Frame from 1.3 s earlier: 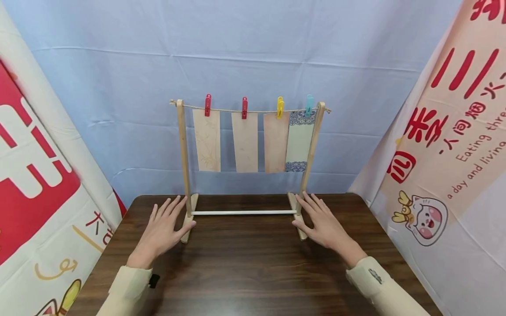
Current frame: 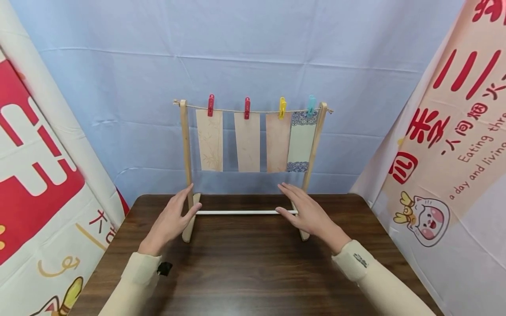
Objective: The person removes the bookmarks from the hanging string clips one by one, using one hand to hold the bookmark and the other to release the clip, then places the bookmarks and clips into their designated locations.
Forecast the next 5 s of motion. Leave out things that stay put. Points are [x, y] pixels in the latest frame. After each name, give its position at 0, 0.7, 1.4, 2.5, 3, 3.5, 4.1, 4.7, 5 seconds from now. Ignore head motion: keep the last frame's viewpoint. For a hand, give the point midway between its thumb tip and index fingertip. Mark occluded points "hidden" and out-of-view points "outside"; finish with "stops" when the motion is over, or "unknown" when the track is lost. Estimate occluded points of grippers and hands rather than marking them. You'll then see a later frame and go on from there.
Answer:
left hand: [202, 194] [202, 185] [204, 177] [205, 169] [207, 167] [209, 167] [210, 170] [211, 174] [211, 175]
right hand: [283, 198] [273, 190] [265, 179] [252, 165] [246, 160] [240, 152] [230, 141] [222, 130] [220, 125]

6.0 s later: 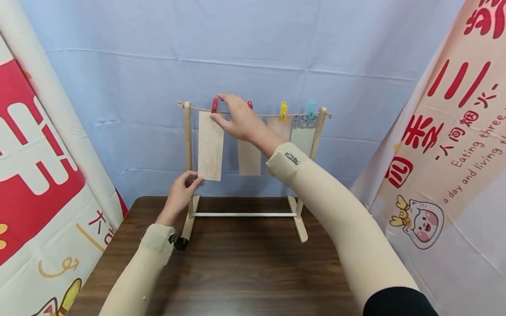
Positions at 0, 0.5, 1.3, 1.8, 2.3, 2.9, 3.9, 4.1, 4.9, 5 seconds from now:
red plastic clip: [214, 107] [214, 106] [214, 109] [213, 108] [214, 108] [214, 106] [215, 103] [216, 102] [221, 99] [222, 101]
left hand: [209, 177] [209, 177] [210, 178] [210, 177] [210, 177] [209, 177] [208, 179] [207, 180] [205, 187] [205, 188]
right hand: [220, 107] [218, 102] [219, 103] [217, 101] [217, 105] [217, 104] [220, 99] [220, 99] [226, 98] [227, 99]

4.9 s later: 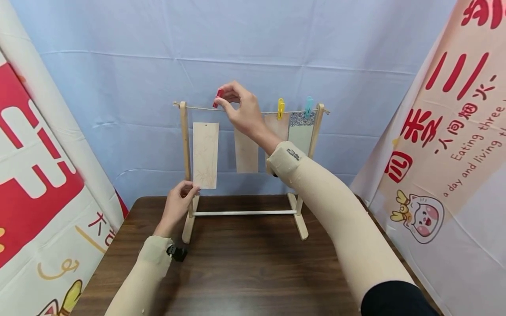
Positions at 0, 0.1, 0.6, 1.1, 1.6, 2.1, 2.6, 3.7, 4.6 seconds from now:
beige paper bookmark: [206, 155] [206, 156] [204, 161] [202, 167] [199, 170] [197, 175] [193, 183] [179, 194] [168, 206]
red plastic clip: [217, 99] [218, 100] [221, 108] [228, 123] [242, 136] [256, 147] [269, 160] [292, 186] [307, 205]
left hand: [205, 187] [204, 187] [204, 192] [202, 198] [200, 201] [198, 207] [194, 215] [180, 226] [168, 238]
right hand: [222, 97] [223, 99] [225, 108] [232, 123] [246, 136] [260, 147] [274, 160] [296, 185] [312, 204]

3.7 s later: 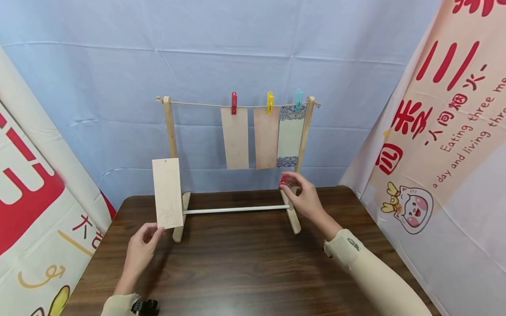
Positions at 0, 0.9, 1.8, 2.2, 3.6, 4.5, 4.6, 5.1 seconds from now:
beige paper bookmark: [168, 193] [157, 205] [150, 215] [150, 221] [155, 228] [152, 229] stops
red plastic clip: [283, 182] [300, 200] [309, 213] [311, 215] [310, 219] stops
left hand: [169, 226] [158, 239] [148, 246] [148, 249] [147, 252] [140, 254] stops
right hand: [287, 181] [304, 200] [314, 213] [316, 216] [315, 219] stops

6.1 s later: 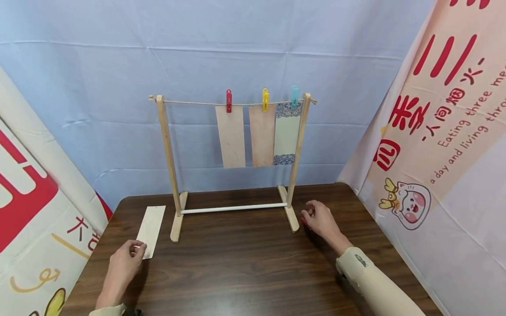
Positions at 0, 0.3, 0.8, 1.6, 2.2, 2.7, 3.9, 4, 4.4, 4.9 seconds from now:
left hand: [150, 245] [158, 242] [170, 235] [182, 226] [188, 219] [197, 211] [212, 200] [212, 199] [213, 195] [217, 190]
right hand: [310, 208] [308, 206] [303, 205] [294, 204] [288, 200] [283, 194] [273, 180] [272, 178] [268, 175] [263, 167]

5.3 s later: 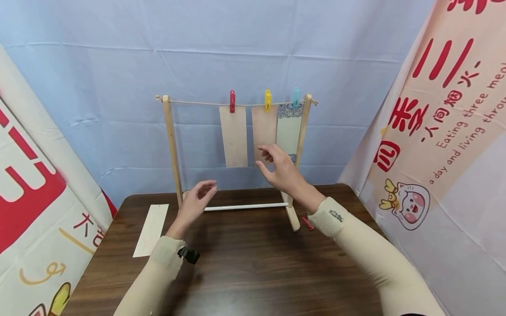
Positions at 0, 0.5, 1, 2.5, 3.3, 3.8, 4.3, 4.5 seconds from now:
left hand: [223, 185] [225, 182] [228, 179] [234, 168] [236, 169] [237, 172] stops
right hand: [263, 156] [260, 146] [257, 138] [247, 116] [244, 102] [240, 98] [237, 96] [235, 97]

